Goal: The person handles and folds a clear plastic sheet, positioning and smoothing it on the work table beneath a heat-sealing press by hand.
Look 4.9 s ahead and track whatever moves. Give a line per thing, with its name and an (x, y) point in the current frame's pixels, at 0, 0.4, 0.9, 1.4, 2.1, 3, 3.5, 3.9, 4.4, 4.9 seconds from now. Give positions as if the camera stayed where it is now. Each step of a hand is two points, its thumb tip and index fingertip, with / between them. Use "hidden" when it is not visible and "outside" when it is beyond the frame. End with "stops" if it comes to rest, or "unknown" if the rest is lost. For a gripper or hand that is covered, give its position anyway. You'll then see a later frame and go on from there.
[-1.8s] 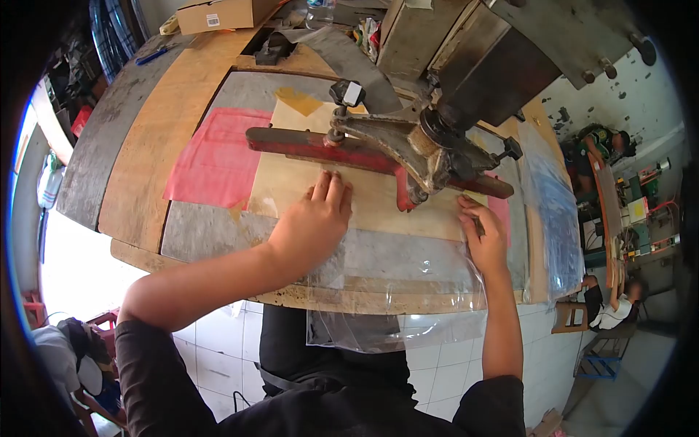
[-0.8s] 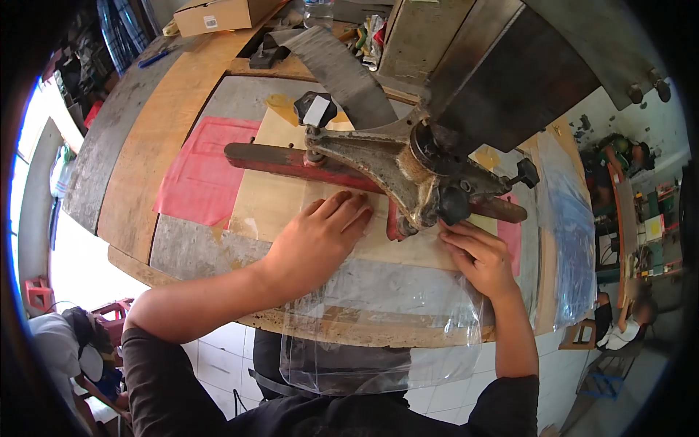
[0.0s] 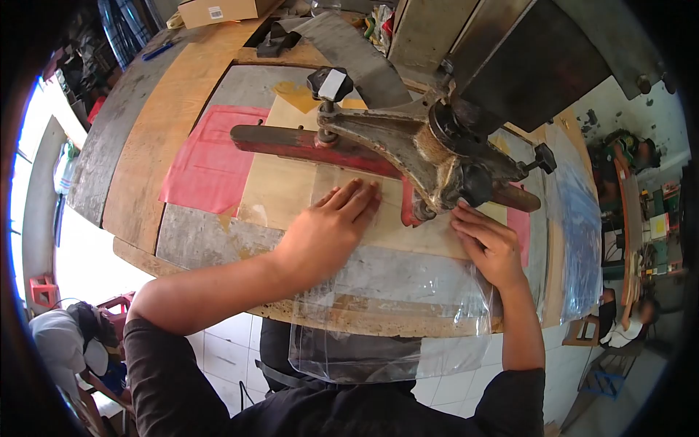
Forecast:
clear plastic sheet (folded bag): (393, 286) (391, 285) (390, 285) (391, 283) (390, 284) (405, 289) (410, 289) (411, 287) (420, 299) (413, 300)
left hand: (347, 229)/(374, 196) (346, 231)/(373, 194) (347, 230)/(373, 194) (350, 228)/(372, 193) (349, 230)/(374, 195) (348, 228)/(374, 197) (349, 226)/(376, 198) (351, 224)/(377, 198) (321, 297)/(330, 259) (309, 292)/(310, 263)
right hand: (460, 233)/(457, 223) (460, 234)/(457, 223) (460, 231)/(457, 222) (460, 233)/(458, 223) (461, 231)/(458, 221) (462, 233)/(460, 223) (464, 234)/(462, 225) (466, 240)/(462, 227) (488, 315)/(479, 289) (491, 315)/(487, 301)

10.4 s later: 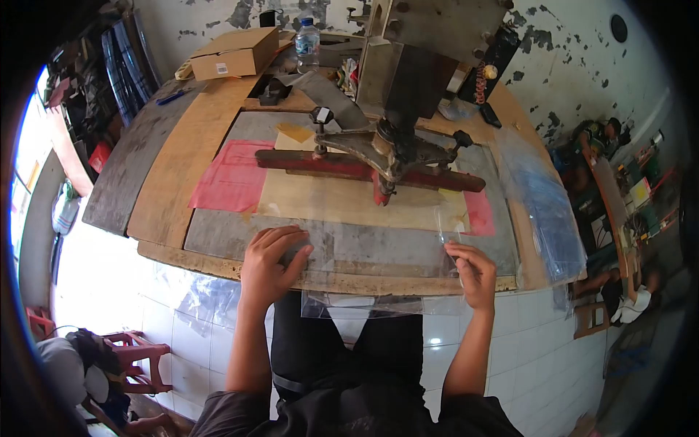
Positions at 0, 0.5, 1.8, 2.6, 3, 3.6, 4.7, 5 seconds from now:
clear plastic sheet (folded bag): (378, 251) (383, 251) (375, 279) (370, 277) (370, 275) (376, 276) (393, 290) (381, 276)
left hand: (306, 249)/(304, 236) (301, 247)/(297, 228) (304, 236)/(301, 218) (301, 236)/(293, 210) (300, 236)/(293, 208) (303, 233)/(292, 204) (285, 232)/(254, 183) (308, 228)/(289, 188)
right hand: (458, 258)/(451, 252) (459, 196)/(455, 204) (467, 242)/(467, 225) (461, 240)/(462, 228) (463, 246)/(464, 230) (464, 251)/(465, 232) (520, 258)/(518, 226) (471, 235)/(470, 225)

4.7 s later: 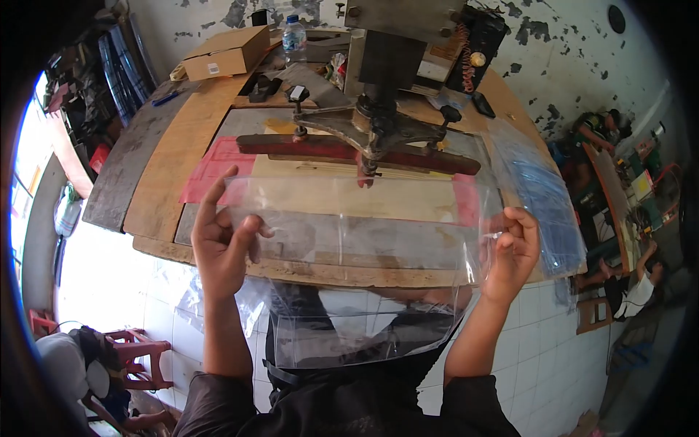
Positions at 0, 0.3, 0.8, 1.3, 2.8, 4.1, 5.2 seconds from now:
clear plastic sheet (folded bag): (360, 273) (360, 263) (357, 258) (358, 256) (357, 258) (359, 262) (359, 280)
left hand: (255, 215)/(228, 169) (286, 214)/(268, 176) (283, 219)/(269, 188) (284, 219)/(272, 189) (284, 216)/(278, 199) (284, 214)/(283, 208) (340, 365)/(348, 363)
right hand: (503, 241)/(502, 207) (456, 221)/(457, 211) (455, 222)/(457, 214) (455, 223)/(458, 216) (458, 221)/(454, 215) (444, 228)/(450, 208) (438, 225)/(444, 209)

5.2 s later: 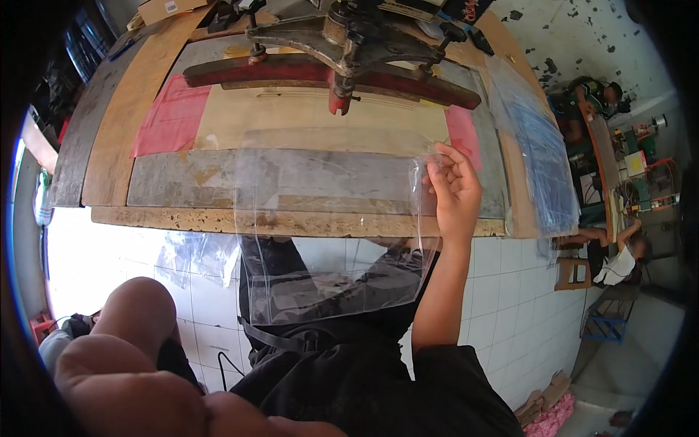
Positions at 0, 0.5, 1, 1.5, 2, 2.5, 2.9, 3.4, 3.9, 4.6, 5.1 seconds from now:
clear plastic sheet (folded bag): (333, 229) (335, 230) (334, 230) (337, 222) (325, 251) (318, 253) (314, 260) (307, 260) (320, 280) (323, 291) (333, 276)
left hand: (301, 397)/(307, 422) (315, 388)/(314, 400) (312, 404)/(302, 405) (346, 302)/(334, 280) (364, 238)/(358, 199) (365, 241)/(370, 231) (359, 231)/(371, 217) (360, 240)/(363, 229) (353, 227)/(358, 218) (360, 235)/(357, 211) (352, 230)/(342, 224)
right hand: (430, 165)/(438, 146) (431, 166)/(438, 147) (429, 166)/(436, 146) (432, 170)/(440, 149) (408, 217)/(418, 192) (397, 219)/(405, 196) (390, 222)/(398, 195) (367, 251)/(382, 210) (368, 238)/(374, 214) (380, 233)/(385, 218) (401, 222)/(404, 206)

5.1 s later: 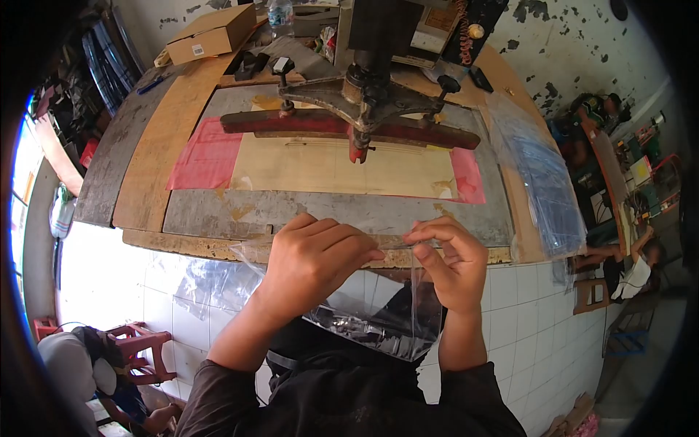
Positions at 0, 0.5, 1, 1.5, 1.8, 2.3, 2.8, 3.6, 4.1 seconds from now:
clear plastic sheet (folded bag): (356, 293) (356, 290) (359, 263) (372, 273) (368, 261) (362, 261) (361, 256) stops
left hand: (372, 256)/(364, 251) (373, 256)/(373, 247) (366, 237)/(367, 216) (322, 258)/(319, 248) (314, 246)/(308, 239) (301, 221)/(300, 199) (285, 207)/(294, 194) (292, 209)/(297, 193) (296, 210)/(299, 199)
right hand: (410, 248)/(413, 235) (415, 244)/(418, 233) (458, 211)/(458, 209) (440, 231)/(443, 233) (438, 221)/(439, 223) (441, 205)/(442, 207) (443, 203)/(444, 205) (446, 205)/(446, 206) unknown

